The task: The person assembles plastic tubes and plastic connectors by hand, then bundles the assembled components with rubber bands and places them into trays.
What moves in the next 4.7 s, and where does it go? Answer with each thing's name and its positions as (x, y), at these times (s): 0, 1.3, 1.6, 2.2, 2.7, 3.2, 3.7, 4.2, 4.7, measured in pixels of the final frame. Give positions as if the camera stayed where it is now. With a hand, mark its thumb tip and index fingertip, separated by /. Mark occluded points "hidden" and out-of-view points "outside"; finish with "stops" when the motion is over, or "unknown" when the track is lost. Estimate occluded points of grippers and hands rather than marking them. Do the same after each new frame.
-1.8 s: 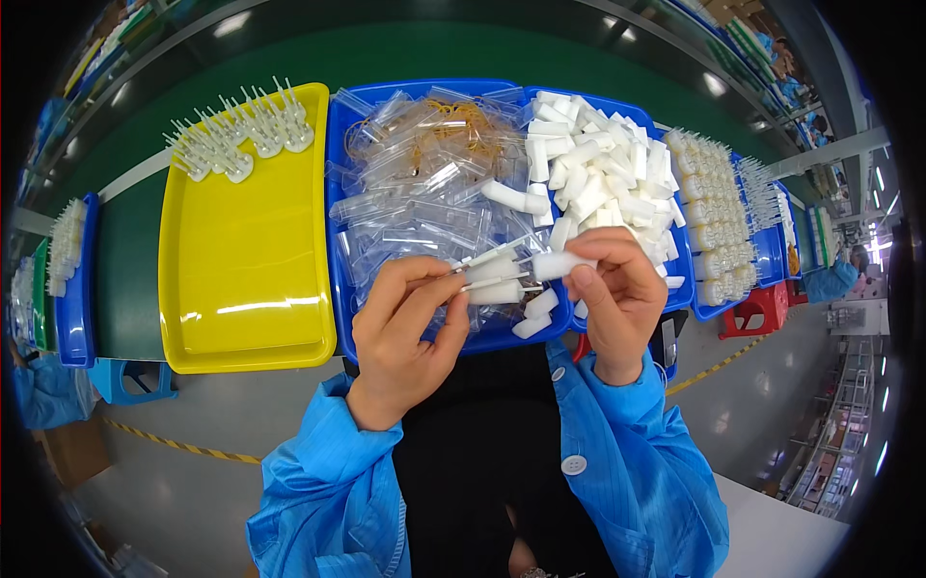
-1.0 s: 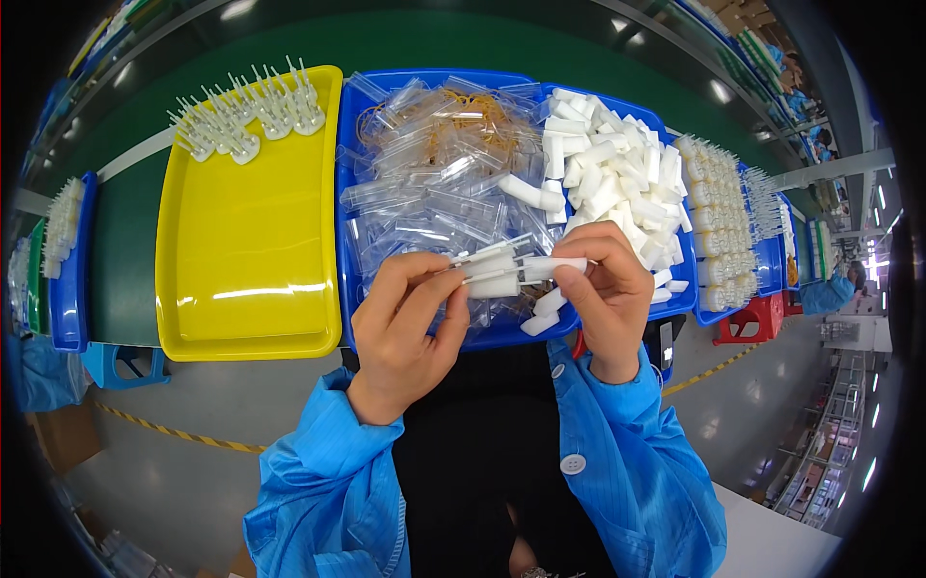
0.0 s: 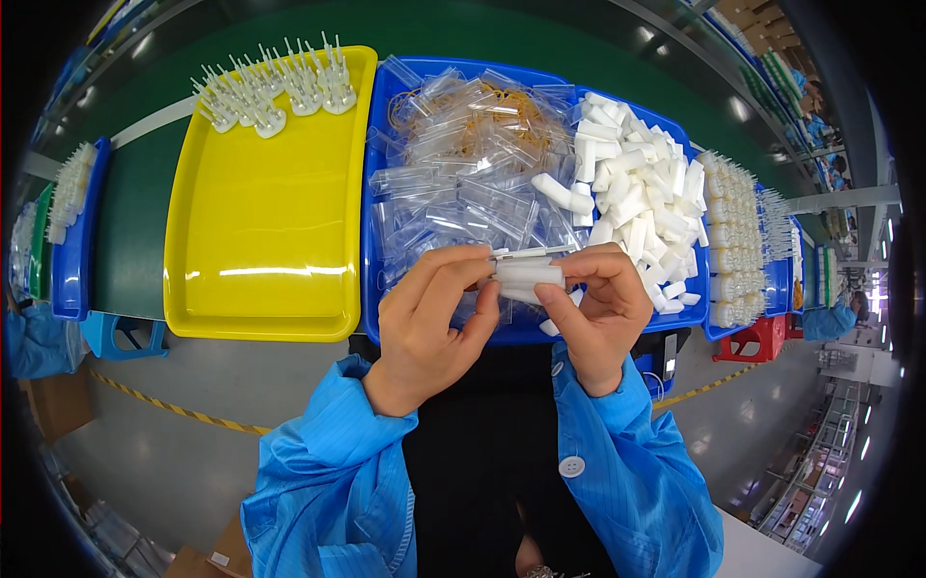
white pronged plastic connector: (512, 277) (529, 274) (527, 269) (529, 272) (532, 278) (517, 288) (533, 286) (530, 281) (529, 278)
white foam piece: hidden (652, 232) (613, 273) (545, 274) (529, 278) hidden hidden hidden hidden
white foam piece: hidden hidden hidden hidden hidden hidden (666, 210) (551, 285) (529, 289)
left hand: (491, 286)/(489, 267) (495, 293)/(506, 267) (491, 286)/(500, 269) (498, 293)/(504, 279) (486, 292)/(492, 280) (459, 285)/(499, 282) (506, 299)/(512, 283) (501, 296)/(512, 278) (490, 301)/(499, 251)
right hand: (540, 286)/(565, 264) (645, 234)/(656, 216) (624, 268)/(634, 241) (567, 280)/(585, 269) (536, 306)/(557, 286) (554, 331)/(563, 315) (675, 226)/(677, 198) (573, 290)/(585, 282) (541, 312)/(559, 285)

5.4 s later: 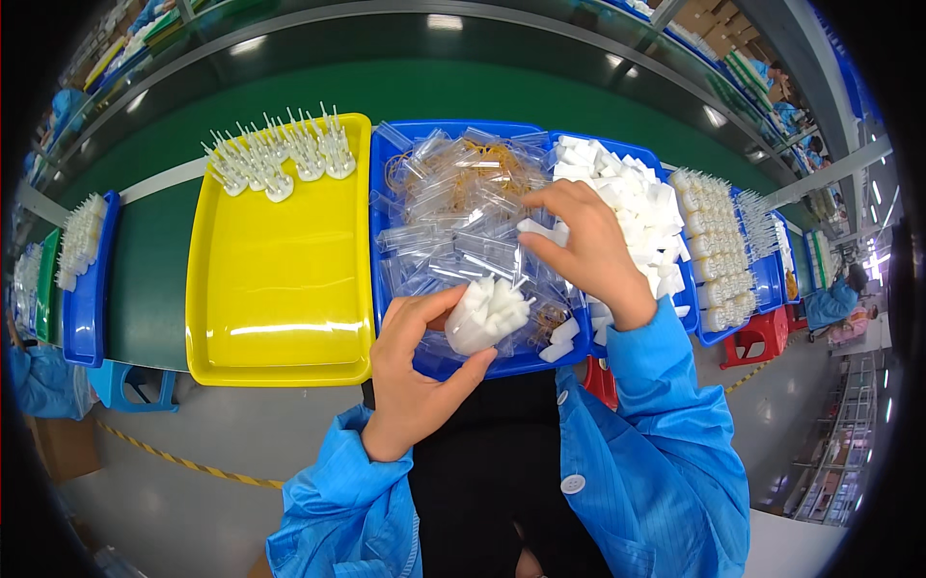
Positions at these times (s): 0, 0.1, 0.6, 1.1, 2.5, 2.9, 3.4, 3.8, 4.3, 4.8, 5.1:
white pronged plastic connector: (483, 315) (478, 317) (477, 328) (490, 324) (486, 334) (481, 337) (478, 334) (474, 332) (472, 338) (472, 342) (480, 337)
clear plastic tube: hidden hidden (557, 219) (564, 315) (541, 320) (554, 327) (531, 341) (527, 341) (524, 340) (520, 337) (520, 322)
left hand: (481, 349)/(464, 290) (483, 352)/(463, 291) (488, 363)/(475, 299) (496, 348)/(488, 309) (496, 354)/(494, 331) (494, 358)/(488, 331) (495, 363)/(486, 337) (493, 356)/(486, 336) (488, 360)/(484, 336) (486, 365)/(488, 340) (487, 365)/(486, 318)
right hand: (532, 234)/(531, 205) (519, 215)/(522, 188) (565, 243)/(552, 203) (565, 332)/(551, 295) (545, 341)/(531, 304) (583, 325)/(575, 288) (553, 334)/(548, 321) (547, 339)/(547, 324) (542, 338)/(548, 322) (535, 331)/(536, 318) (534, 316)/(550, 283)

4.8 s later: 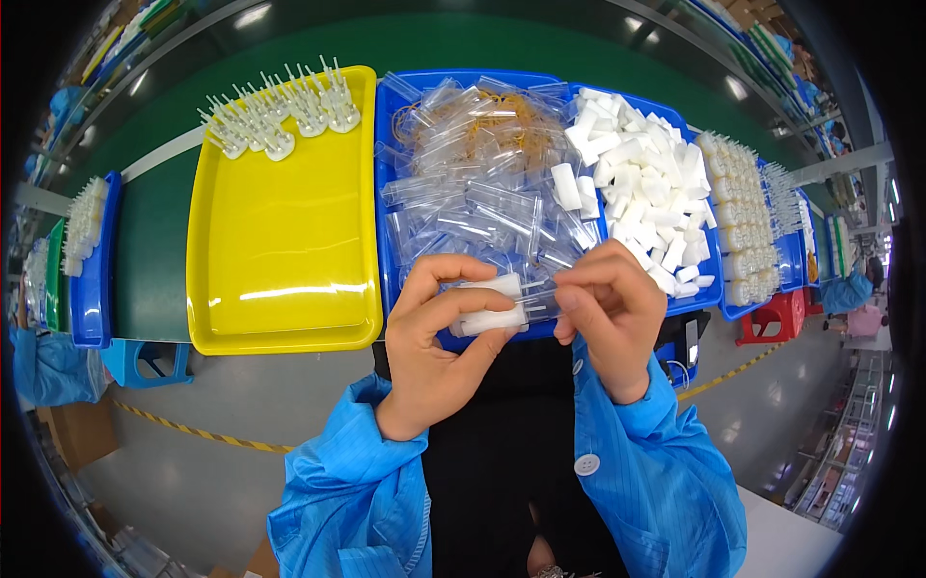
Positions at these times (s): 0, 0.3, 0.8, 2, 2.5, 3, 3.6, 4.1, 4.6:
white pronged plastic connector: (488, 305) (496, 300) (518, 269) (432, 252) (465, 282) (486, 295) (477, 293) (473, 297) (470, 295)
clear plastic tube: (540, 301) (540, 284) (546, 238) hidden hidden hidden hidden hidden hidden
clear plastic tube: hidden hidden hidden hidden (552, 274) (565, 349) (542, 336) (560, 284) (542, 297)
left hand: (502, 331)/(505, 303) (503, 330)/(503, 279) (522, 306)/(498, 264) (446, 291)/(387, 247) (467, 316)/(428, 299) (500, 323)/(496, 283) (496, 325)/(487, 293) stops
right hand: (556, 295)/(558, 281) (556, 278)/(574, 242) (476, 322)/(577, 203) (534, 312)/(557, 241) (555, 289)/(570, 245) (573, 350)/(536, 283) (553, 346)/(519, 290) (614, 271)/(591, 255) (592, 281)/(572, 268)

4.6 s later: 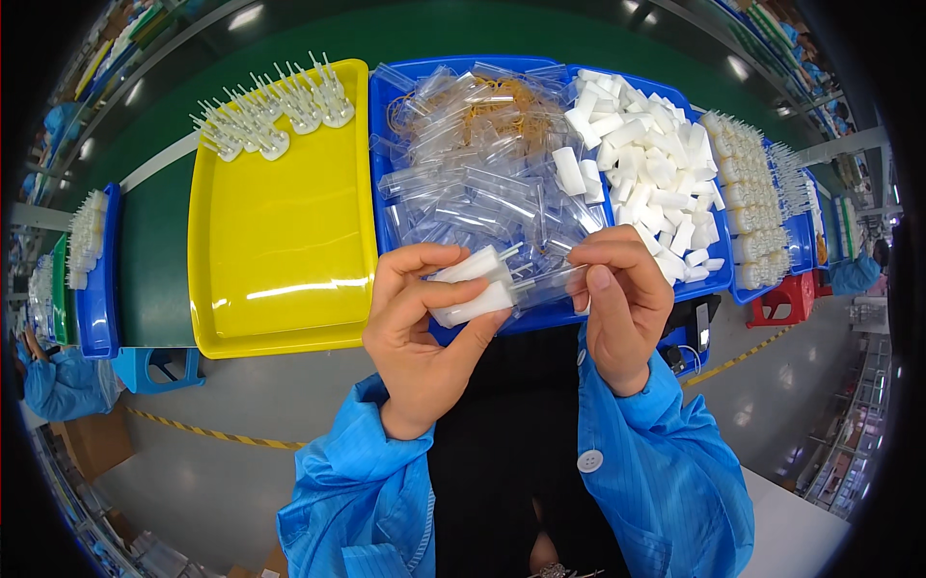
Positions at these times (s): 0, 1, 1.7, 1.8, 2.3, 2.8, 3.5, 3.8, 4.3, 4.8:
white pronged plastic connector: (472, 286) (477, 293) (503, 264) (500, 264) (414, 252) (480, 285) (496, 292) (494, 287) (488, 297) (488, 282)
clear plastic tube: (547, 285) (531, 276) (515, 246) (512, 247) hidden hidden hidden hidden hidden hidden
clear plastic tube: hidden hidden hidden hidden hidden (573, 276) (558, 291) (564, 308) (573, 291) (568, 287)
left hand: (502, 312)/(485, 287) (501, 312)/(492, 287) (521, 292)/(463, 254) (514, 293)/(453, 256) (435, 281)/(378, 220) (496, 316)/(462, 263) (516, 324)/(525, 298) (507, 316)/(514, 289) (501, 314)/(492, 286) (514, 308)/(499, 280)
right hand: (599, 267)/(577, 254) (567, 259)/(555, 242) (487, 296)/(542, 222) (483, 303)/(539, 224) (520, 330)/(512, 302) (592, 305)/(615, 271) (563, 307)/(580, 278) (578, 334)/(588, 298) (592, 311)/(606, 274) (564, 304)/(585, 261)

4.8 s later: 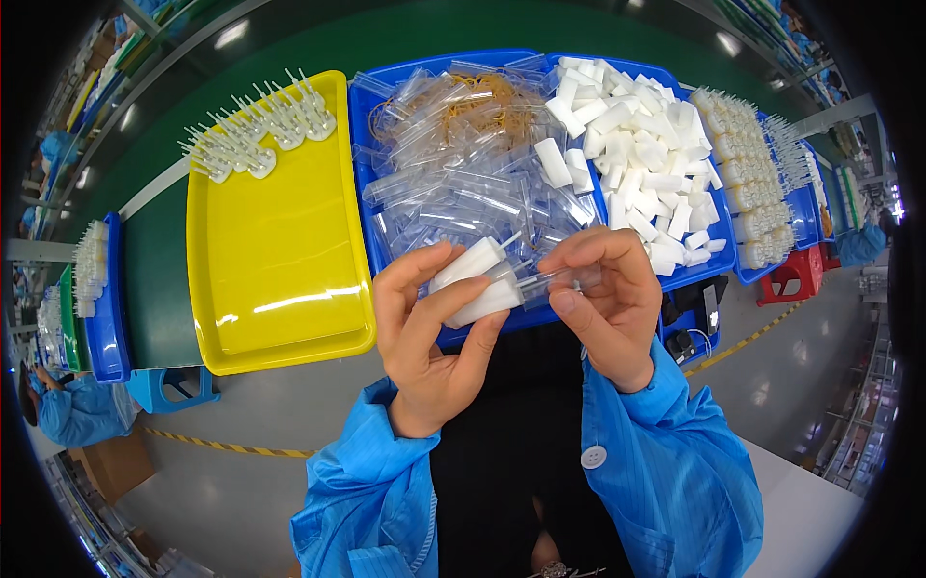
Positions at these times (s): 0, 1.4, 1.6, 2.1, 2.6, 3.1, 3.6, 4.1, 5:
white pronged plastic connector: (475, 283) (510, 260) (515, 255) (494, 253) (452, 259) (481, 266) (485, 269) (491, 266) (487, 275)
clear plastic tube: (554, 283) (541, 221) (534, 221) (515, 216) hidden hidden hidden hidden hidden
clear plastic tube: hidden hidden hidden hidden (552, 242) (582, 234) (579, 297) (576, 291) (589, 238)
left hand: (503, 307)/(485, 281) (518, 285)/(488, 249) (524, 284)/(472, 258) (514, 284)/(445, 264) (462, 298)/(422, 242) (481, 302)/(455, 275) (498, 295)/(494, 271) (495, 287)/(503, 262) (501, 296)/(486, 268)
right hand: (552, 301)/(570, 255) (486, 307)/(570, 181) (495, 292)/(555, 191) (504, 293)/(545, 193) (563, 265)/(570, 243) (579, 242)/(584, 212) (595, 279)/(546, 245) (585, 260)/(532, 246) (627, 229)/(616, 215)

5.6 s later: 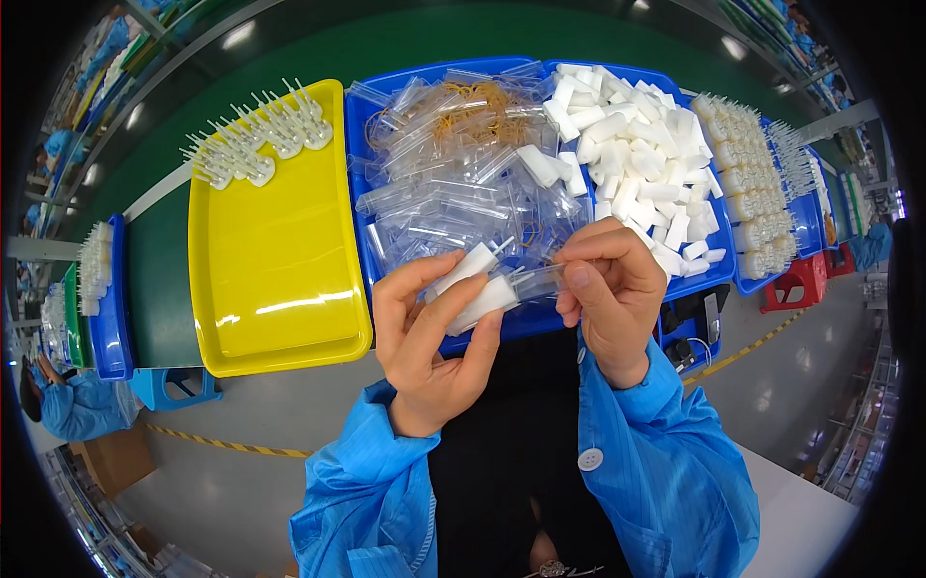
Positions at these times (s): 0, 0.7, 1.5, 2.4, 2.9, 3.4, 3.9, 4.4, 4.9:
white pronged plastic connector: (472, 290) (452, 285) (467, 289) (470, 292) (471, 288) (463, 283) (461, 278) (465, 287) (464, 286)
clear plastic tube: (537, 282) (593, 254) (556, 267) (536, 282) (533, 271) (527, 273) (522, 270) (519, 278) (520, 285)
left hand: (488, 309)/(481, 277) (469, 304)/(459, 278) (484, 310)/(472, 278) (487, 314)/(487, 287) (490, 307)/(487, 281) (481, 298)/(473, 272) (478, 292)/(469, 266) (481, 304)/(475, 281) (484, 303)/(483, 276)
right hand: (568, 267)/(571, 255) (627, 223)/(601, 227) (589, 258)/(579, 244) (560, 273)/(555, 253) (550, 263)/(545, 245) (555, 268)/(549, 250) (550, 266)/(543, 248) (540, 272)/(536, 252) (549, 278)/(544, 258)

